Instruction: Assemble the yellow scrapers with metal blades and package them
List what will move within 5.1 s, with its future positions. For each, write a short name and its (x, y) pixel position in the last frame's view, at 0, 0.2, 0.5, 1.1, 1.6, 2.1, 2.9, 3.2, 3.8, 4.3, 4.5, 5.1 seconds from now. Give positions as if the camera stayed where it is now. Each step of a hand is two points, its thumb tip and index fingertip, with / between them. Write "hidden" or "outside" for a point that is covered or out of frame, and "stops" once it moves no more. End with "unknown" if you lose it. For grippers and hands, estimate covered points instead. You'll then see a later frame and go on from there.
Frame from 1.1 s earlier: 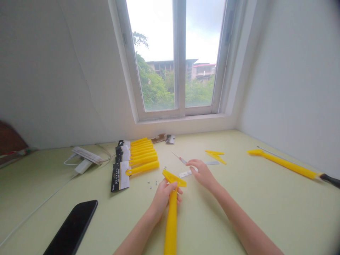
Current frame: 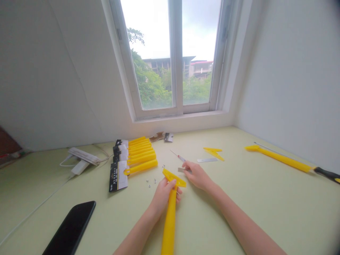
metal scraper blade: (185, 171) (185, 169) (182, 166) (182, 164) (185, 162) (183, 161) (178, 166) (175, 173) (182, 164) (186, 162) (179, 169) (178, 179)
right hand: (186, 170)/(184, 172) (186, 169)/(184, 170) (183, 167)/(182, 169) (184, 166)/(181, 166) (185, 163)/(183, 159) (185, 168)/(184, 159) (182, 171)/(177, 169) (180, 175)/(175, 175) (183, 167)/(187, 169) (186, 163)/(182, 160) (181, 173)/(173, 171) (177, 175)/(175, 178)

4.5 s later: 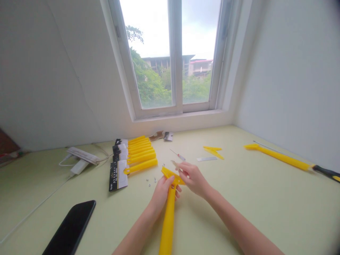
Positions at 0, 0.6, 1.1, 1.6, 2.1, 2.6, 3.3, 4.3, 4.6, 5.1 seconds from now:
yellow scraper handle: (169, 209) (172, 210) (172, 210) (168, 211) (166, 210) (162, 210) (163, 211) (169, 213) stops
metal scraper blade: (179, 168) (178, 177) (177, 176) (173, 176) (171, 175) (166, 172) (166, 173) (179, 182) stops
left hand: (174, 175)/(176, 179) (176, 177)/(179, 179) (176, 177)/(180, 180) (171, 175)/(175, 179) (167, 173)/(169, 177) (161, 170)/(163, 174) (162, 171)/(163, 173) (172, 176)/(175, 179) stops
right hand: (181, 172)/(173, 170) (177, 173)/(175, 177) (175, 171)/(175, 176) (174, 172)/(175, 181) (173, 176)/(176, 181) (177, 177)/(177, 181) (176, 179)/(177, 182) (175, 174)/(175, 178) (175, 177)/(176, 181) (174, 178)/(176, 182)

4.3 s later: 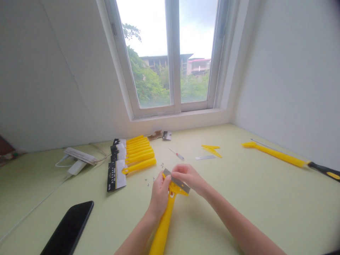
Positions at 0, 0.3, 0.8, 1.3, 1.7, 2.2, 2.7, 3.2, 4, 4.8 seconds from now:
metal scraper blade: (177, 181) (178, 183) (177, 184) (178, 183) (178, 185) (178, 184) (178, 185) (172, 177) (172, 178) (165, 173)
left hand: (171, 175)/(173, 178) (172, 176)/(175, 178) (172, 176)/(174, 179) (171, 177)/(174, 179) (172, 178)/(174, 182) (172, 178)/(175, 181) (170, 178)/(174, 181) (165, 172)/(167, 177) (165, 172)/(167, 175) (159, 170)/(162, 169)

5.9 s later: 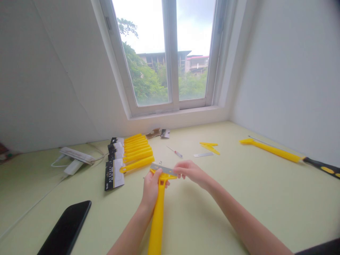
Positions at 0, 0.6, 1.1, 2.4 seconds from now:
metal scraper blade: (164, 170) (165, 171) (165, 170) (156, 169)
yellow scraper clamp plate: (211, 149) (210, 147) (211, 145) (166, 176)
left hand: (162, 168)/(164, 170) (164, 169)/(164, 171) (164, 168)/(164, 171) (163, 174)/(166, 178)
right hand: (176, 167)/(176, 172) (212, 150)/(211, 146) (211, 147)/(210, 148) (169, 174)/(163, 173)

